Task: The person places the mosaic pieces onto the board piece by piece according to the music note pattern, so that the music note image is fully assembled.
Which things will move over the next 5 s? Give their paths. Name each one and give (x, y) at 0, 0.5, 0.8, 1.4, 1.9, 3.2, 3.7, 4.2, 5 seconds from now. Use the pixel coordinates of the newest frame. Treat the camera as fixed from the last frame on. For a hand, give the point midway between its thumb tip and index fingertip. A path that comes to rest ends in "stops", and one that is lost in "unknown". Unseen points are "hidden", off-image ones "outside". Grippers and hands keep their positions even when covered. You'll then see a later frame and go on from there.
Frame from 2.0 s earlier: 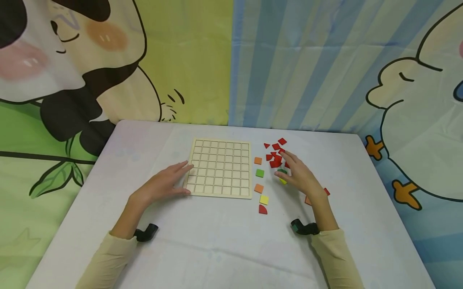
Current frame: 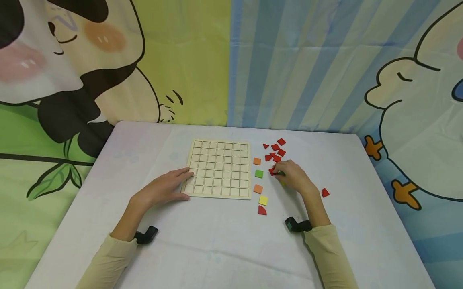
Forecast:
red square tile: (273, 171) (275, 165) (265, 160) (232, 146) (228, 142) (220, 146) stops
right hand: (273, 177) (272, 168) (264, 163) (230, 148) (226, 144) (217, 147) stops

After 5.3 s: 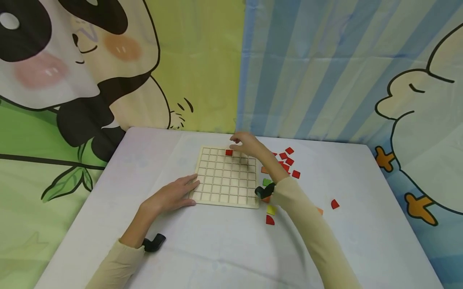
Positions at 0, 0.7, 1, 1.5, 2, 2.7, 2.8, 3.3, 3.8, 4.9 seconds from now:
red square tile: (286, 167) (286, 167) (286, 167) (286, 167) (285, 166) (285, 167) (285, 167) (280, 157) (236, 154) (228, 159)
right hand: (229, 144) (280, 163) (285, 167) (284, 166) (282, 166) (281, 169) (281, 169) (274, 159) (232, 158) (224, 161)

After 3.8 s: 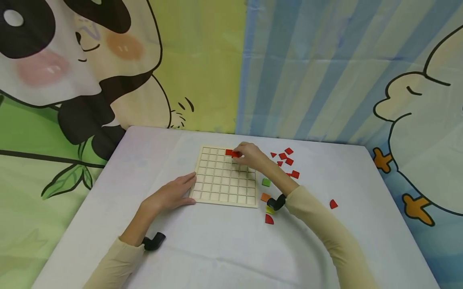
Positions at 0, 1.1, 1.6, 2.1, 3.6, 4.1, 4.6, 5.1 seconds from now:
red square tile: (236, 154) (228, 159) stops
red square tile: (289, 151) (289, 151) (289, 151) (289, 151) (288, 151) (290, 149) (282, 143) (243, 158)
right hand: (232, 157) (224, 161) (224, 162) (225, 163) (288, 151) (288, 151) (278, 148) (240, 160)

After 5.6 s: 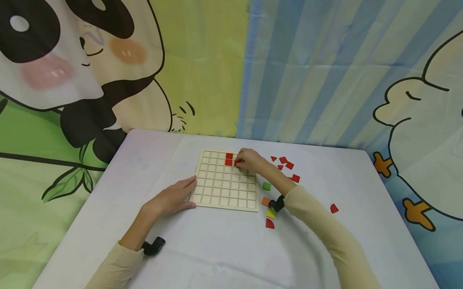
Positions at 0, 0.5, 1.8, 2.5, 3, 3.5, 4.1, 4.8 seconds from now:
red square tile: (289, 165) (289, 165) hidden (290, 165) (290, 164) (282, 158) (234, 166) (227, 169)
right hand: (234, 165) (232, 166) (272, 162) (286, 165) (287, 166) (277, 161) (230, 168) (224, 172)

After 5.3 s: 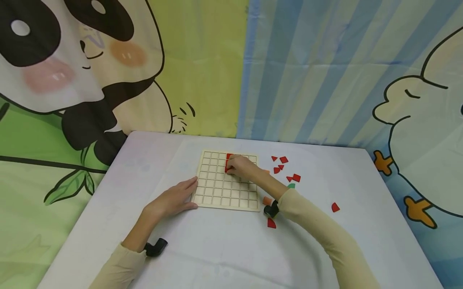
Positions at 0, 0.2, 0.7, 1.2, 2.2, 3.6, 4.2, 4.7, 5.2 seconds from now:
red square tile: (284, 160) (284, 160) (284, 160) (284, 160) (283, 160) (278, 157) (239, 170) stops
right hand: (225, 173) (225, 173) (243, 165) (282, 158) (282, 158) (272, 160) (237, 172) stops

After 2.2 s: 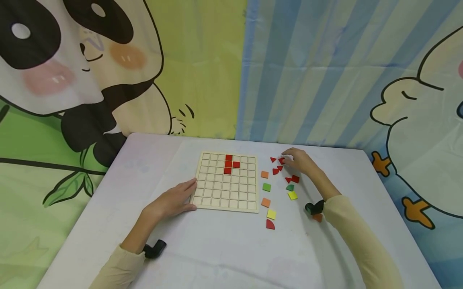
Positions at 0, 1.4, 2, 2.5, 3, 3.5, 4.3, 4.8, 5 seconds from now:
red square tile: (282, 161) (277, 158) (238, 171) stops
right hand: (281, 159) (271, 161) (236, 174) (232, 174) (233, 174) (252, 173) (296, 177) (294, 180) (293, 180)

